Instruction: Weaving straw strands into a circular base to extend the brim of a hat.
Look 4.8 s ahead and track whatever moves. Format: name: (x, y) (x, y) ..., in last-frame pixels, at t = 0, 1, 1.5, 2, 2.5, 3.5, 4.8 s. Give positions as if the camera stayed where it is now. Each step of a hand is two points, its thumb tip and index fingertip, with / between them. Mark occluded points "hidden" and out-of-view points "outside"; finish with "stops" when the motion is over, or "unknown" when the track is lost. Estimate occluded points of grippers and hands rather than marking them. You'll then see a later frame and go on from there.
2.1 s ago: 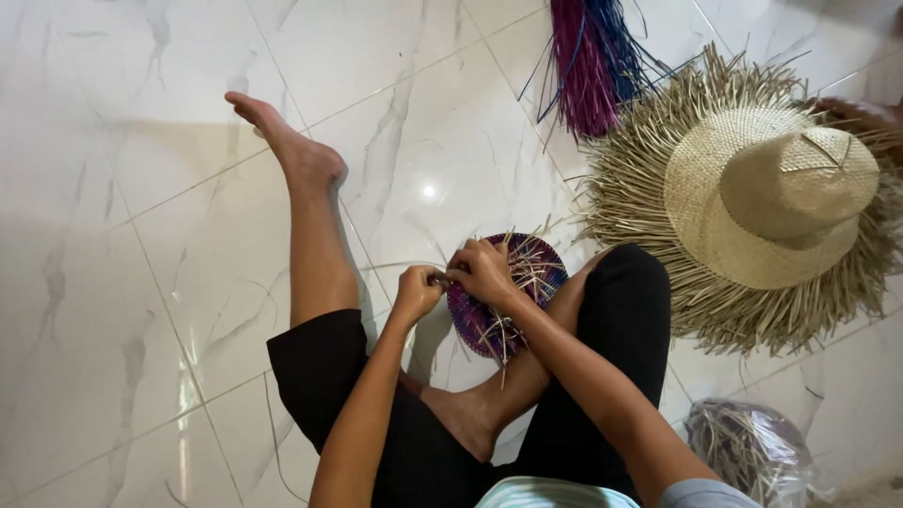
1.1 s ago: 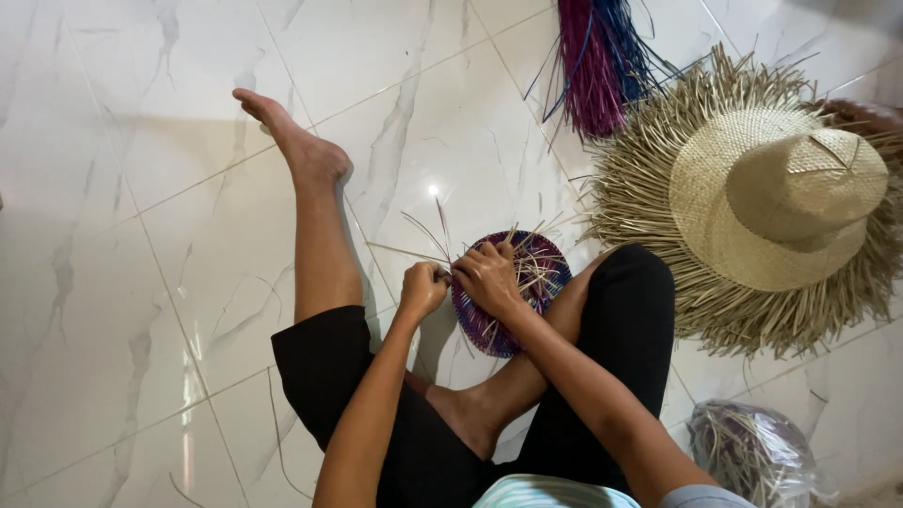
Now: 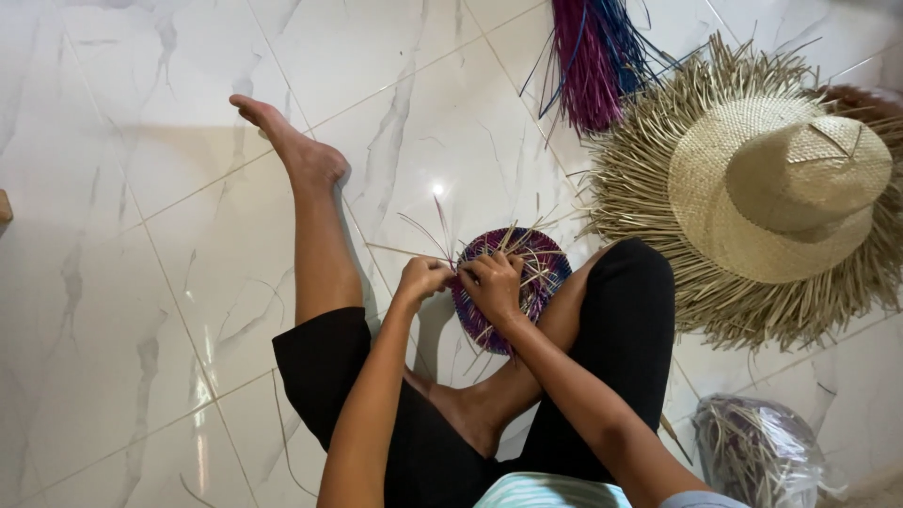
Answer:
right hand: (461, 271)/(467, 273) (457, 273)/(466, 273) (462, 279)/(471, 278) (477, 284)/(475, 283) (458, 271)/(466, 263) (460, 265)/(463, 255) (481, 277)/(478, 273)

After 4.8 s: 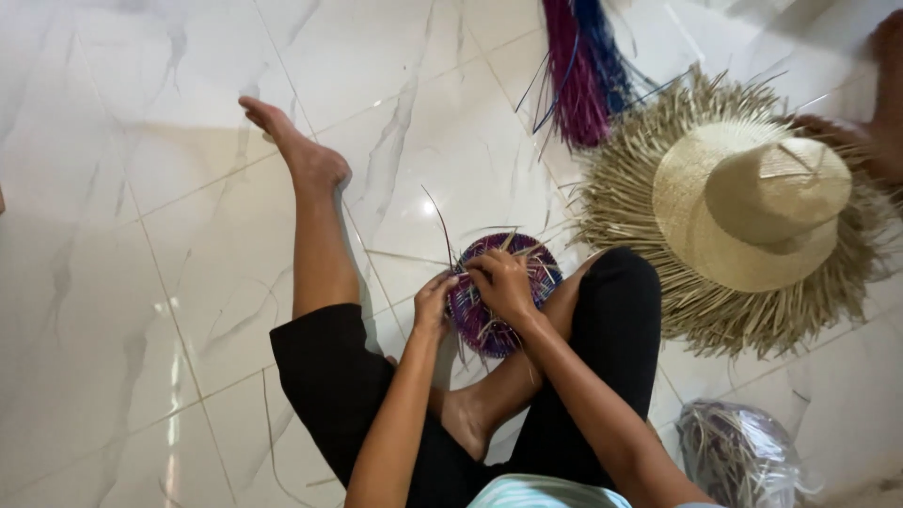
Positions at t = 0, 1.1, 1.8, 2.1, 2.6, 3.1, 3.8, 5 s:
small purple and blue woven straw hat: (504, 294) (504, 288) (495, 281) (493, 274) (497, 280) (498, 276) stops
left hand: (455, 278)/(448, 271) (451, 295)/(445, 296) (452, 285)/(450, 286) (451, 291)/(446, 279) (447, 291)/(447, 282) (444, 290)/(444, 284) (444, 275)/(441, 280) (447, 282)/(448, 280)
right hand: (472, 272)/(469, 268) (450, 292)/(448, 289) (436, 301)/(434, 302) (394, 328)/(398, 333) (438, 281)/(435, 278) (443, 281)/(445, 278) (439, 300)/(438, 293) (477, 242)/(482, 241)

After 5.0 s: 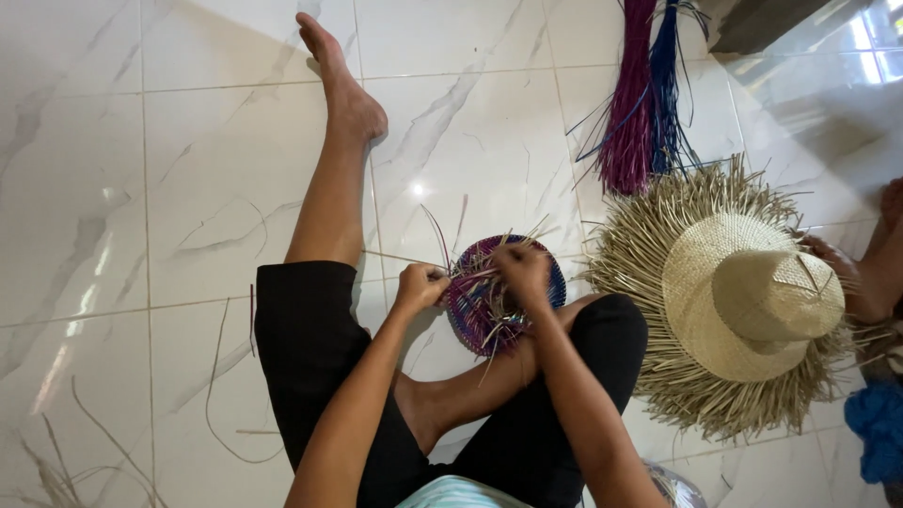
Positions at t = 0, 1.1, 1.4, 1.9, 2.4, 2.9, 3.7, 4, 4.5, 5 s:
right hand: (494, 258)/(497, 258) (452, 280)/(461, 279) (477, 266)/(482, 264) (454, 286)/(457, 283) (450, 278)/(457, 274) (455, 293)/(453, 295) (453, 268)/(456, 270) (454, 275)/(454, 275) (453, 270)/(461, 269) (465, 270)/(473, 271)

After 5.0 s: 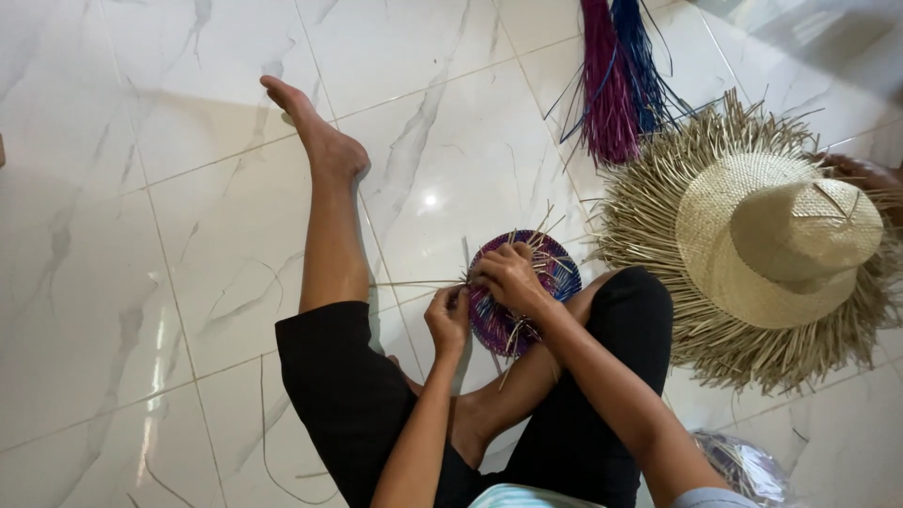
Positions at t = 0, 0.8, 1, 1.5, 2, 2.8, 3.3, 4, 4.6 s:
small purple and blue woven straw hat: (523, 291) (523, 283) (522, 283) (521, 289) (519, 289) (520, 297) (508, 296) (556, 267) (535, 343)
left hand: (468, 291)/(468, 291) (377, 248)/(398, 222) (259, 84)/(268, 84) (259, 88)/(273, 87) (254, 87)/(266, 88) (260, 94)/(271, 94) (248, 166)/(274, 157) outside/(273, 446) (491, 413)/(497, 417)
right hand: (472, 280)/(480, 280) (404, 323)/(411, 328) (409, 326)/(405, 326) (472, 282)/(481, 280) (499, 260)/(505, 267) (550, 264)/(567, 264) (546, 239)/(544, 236) (565, 142)/(521, 154) (490, 246)/(474, 211)

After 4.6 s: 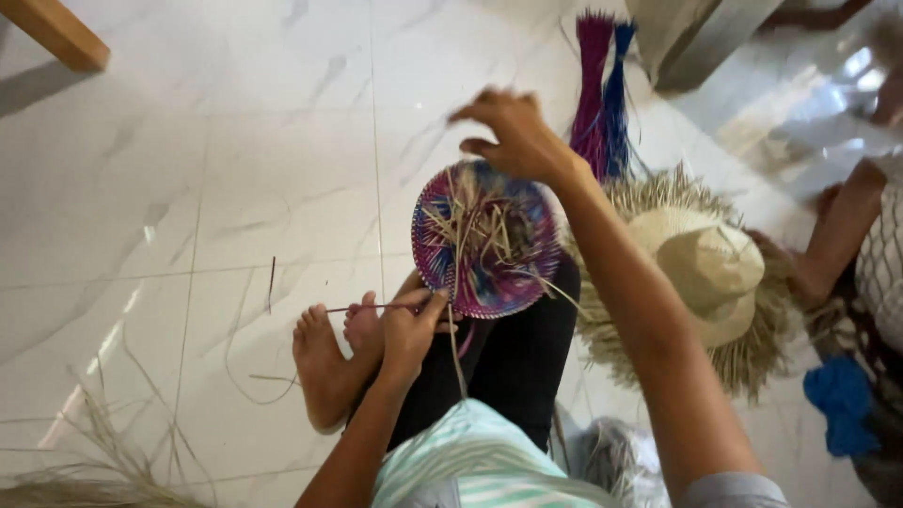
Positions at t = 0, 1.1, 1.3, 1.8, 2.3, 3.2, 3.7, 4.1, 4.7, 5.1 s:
small purple and blue woven straw hat: (485, 238) (468, 235) (470, 239) (494, 265) (521, 266) (520, 262) (521, 263) (519, 265) (526, 261) (528, 262)
left hand: (445, 290)/(449, 298) (446, 295)/(449, 311) (449, 313)/(448, 314) (463, 329)/(462, 328) (494, 334)/(493, 332) (491, 334)/(488, 322) (497, 332)/(493, 323) (506, 334)/(501, 326) stops
right hand: (461, 149)/(453, 124) (472, 315)/(452, 311) (476, 318)/(458, 313) (476, 347)/(468, 340) (523, 344)/(508, 342) (519, 336)/(508, 335) (573, 331)/(563, 332) (522, 336)/(519, 338) stops

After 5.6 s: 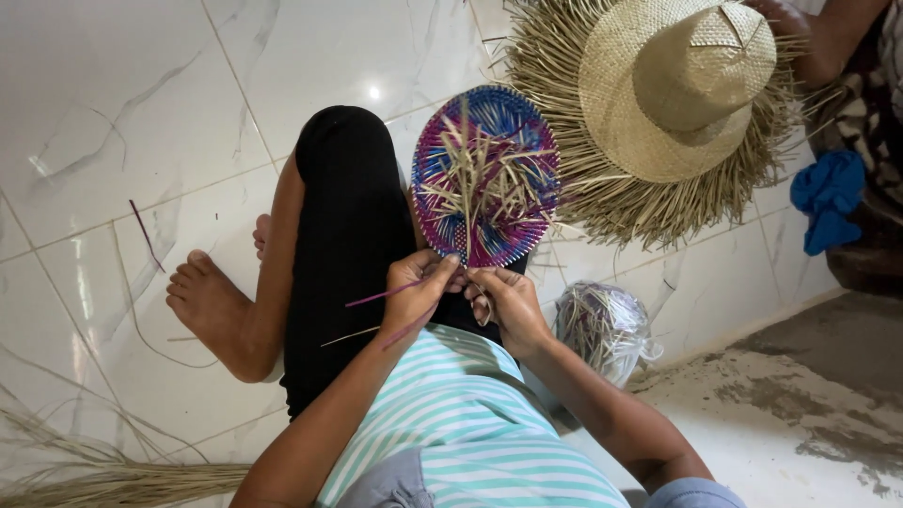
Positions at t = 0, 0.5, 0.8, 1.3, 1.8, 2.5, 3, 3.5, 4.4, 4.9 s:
small purple and blue woven straw hat: (485, 176) (482, 177) (481, 176) (481, 176) (467, 175) (455, 186) (484, 189) stops
left hand: (455, 257)/(456, 267) (455, 258)/(458, 268) (455, 257)/(460, 268) (456, 259)/(459, 269) (454, 259)/(458, 270) (437, 261)/(439, 267) (377, 265)/(413, 252) (429, 264)/(431, 263) stops
right hand: (473, 273)/(468, 276) (475, 273)/(469, 276) (476, 273)/(470, 276) (474, 273)/(469, 275) (470, 270)/(468, 273) (482, 270)/(478, 272) (471, 258)/(469, 266) (458, 257)/(458, 268) (453, 259)/(452, 270) (449, 259)/(450, 274)

